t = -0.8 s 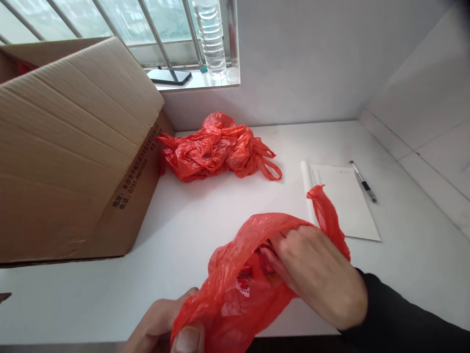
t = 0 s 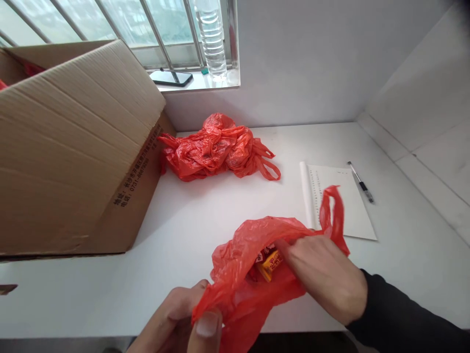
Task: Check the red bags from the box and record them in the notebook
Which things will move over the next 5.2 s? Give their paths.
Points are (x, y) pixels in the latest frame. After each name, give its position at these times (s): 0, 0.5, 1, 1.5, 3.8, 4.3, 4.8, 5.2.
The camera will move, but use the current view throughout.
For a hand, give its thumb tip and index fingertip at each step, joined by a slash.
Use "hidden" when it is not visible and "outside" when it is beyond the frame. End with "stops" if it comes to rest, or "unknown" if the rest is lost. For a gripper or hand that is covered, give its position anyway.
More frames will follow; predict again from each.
red plastic bag with snacks: (257, 275) (261, 269) (264, 261) (266, 238) (235, 244) (207, 225) (180, 207) (180, 207)
black and clear pen: (360, 181) (360, 181) (360, 181) (360, 181) (360, 181) (361, 172) (374, 190) (362, 215)
black pen cap: (369, 197) (369, 197) (369, 197) (369, 197) (369, 197) (356, 202) (343, 207) (330, 233)
right hand: (298, 254)/(282, 256) (305, 255)/(291, 256) (332, 216)/(345, 169) (334, 221)/(302, 195) (292, 204)/(284, 208) (363, 180)/(369, 182) (351, 203)/(350, 203) (363, 206)/(356, 213)

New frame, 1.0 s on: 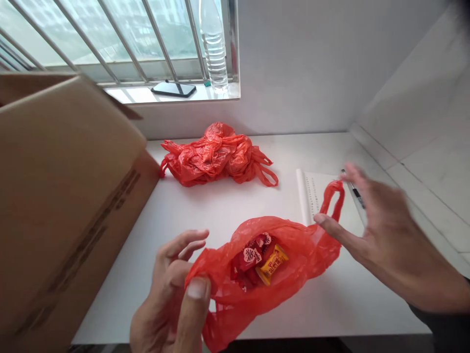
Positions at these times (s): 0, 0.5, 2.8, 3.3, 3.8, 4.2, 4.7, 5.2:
red plastic bag with snacks: (263, 267) (265, 244) (234, 250) (207, 231) (180, 212) stops
black and clear pen: (357, 194) (357, 194) (357, 194) (355, 179) (366, 197) (355, 222) (370, 228) (367, 222)
black pen cap: (363, 202) (363, 202) (363, 202) (351, 207) (339, 212) (327, 237) (317, 241) (318, 240)
left hand: (199, 262)/(219, 268) (226, 201)/(245, 207) (214, 246)/(229, 216) unknown
right hand: (325, 219)/(336, 176) (321, 220)/(294, 198) (289, 208)/(282, 212) (357, 187)/(363, 189) (346, 208)/(345, 209) (356, 212)/(350, 218) (335, 218)/(332, 211) (333, 218)/(329, 214)

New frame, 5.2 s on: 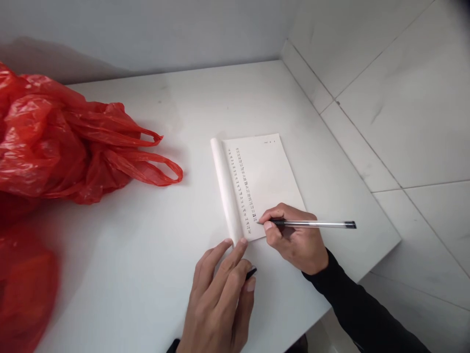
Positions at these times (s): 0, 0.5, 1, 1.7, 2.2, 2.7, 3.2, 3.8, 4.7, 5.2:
black and clear pen: (307, 224) (305, 226) (306, 226) (306, 226) (308, 226) (306, 226) (318, 223) (316, 262) (290, 265) (336, 214)
black pen cap: (251, 274) (250, 272) (250, 271) (250, 270) (250, 269) (250, 268) (249, 268) (249, 277) (255, 287) (303, 238)
left hand: (240, 279)/(253, 268) (241, 279)/(252, 268) (241, 278)/(251, 269) (241, 277)/(252, 266) (243, 276)/(253, 266) (244, 275)/(253, 265) (242, 276)/(252, 265) (242, 276)/(248, 270) (243, 289)/(257, 286) (213, 310)/(230, 294)
right hand: (267, 227)/(261, 226) (267, 227)/(261, 226) (267, 228)/(261, 227) (268, 226)/(261, 227) (269, 228)/(263, 230) (269, 227)/(264, 228) (276, 222)/(269, 224) (275, 271)/(272, 275) (262, 287)/(231, 282) (325, 216)/(299, 226)

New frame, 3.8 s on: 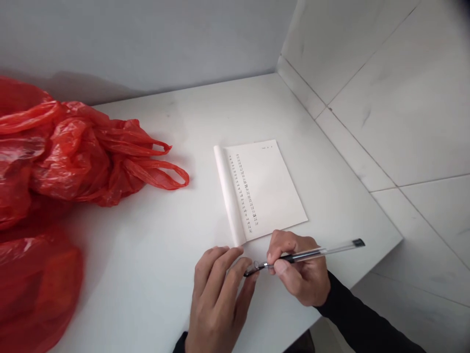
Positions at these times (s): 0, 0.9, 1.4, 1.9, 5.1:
red plastic bag with snacks: (37, 289) (37, 289) (37, 289) outside hidden
black and clear pen: (310, 255) (287, 258) (329, 211) (300, 196) (300, 196)
black pen cap: (250, 272) (255, 278) (296, 230) (303, 214) (303, 214)
left hand: (244, 271)/(249, 263) (244, 281)/(256, 276) (217, 297)/(231, 279) unknown
right hand: (273, 264)/(270, 267) (260, 276)/(233, 272) (317, 212)/(295, 223) (314, 206)/(315, 192) unknown

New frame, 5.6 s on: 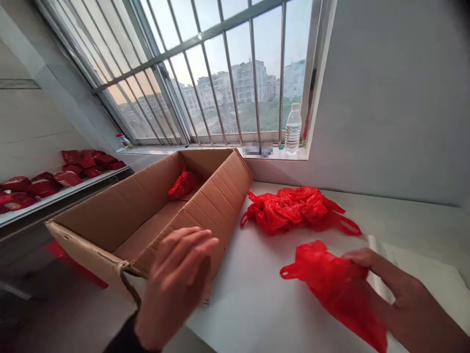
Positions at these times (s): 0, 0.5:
red plastic bag with snacks: (338, 286) (321, 293)
left hand: (206, 251)/(219, 239) (294, 275)/(298, 278)
right hand: (348, 273)/(339, 262) (371, 291)/(347, 277)

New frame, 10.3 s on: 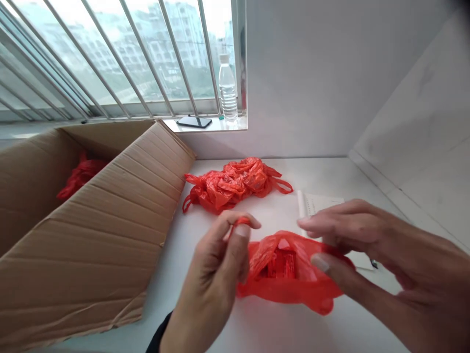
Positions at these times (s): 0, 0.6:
red plastic bag with snacks: (286, 272) (274, 267)
left hand: (249, 237)/(256, 228) (274, 232)/(263, 263)

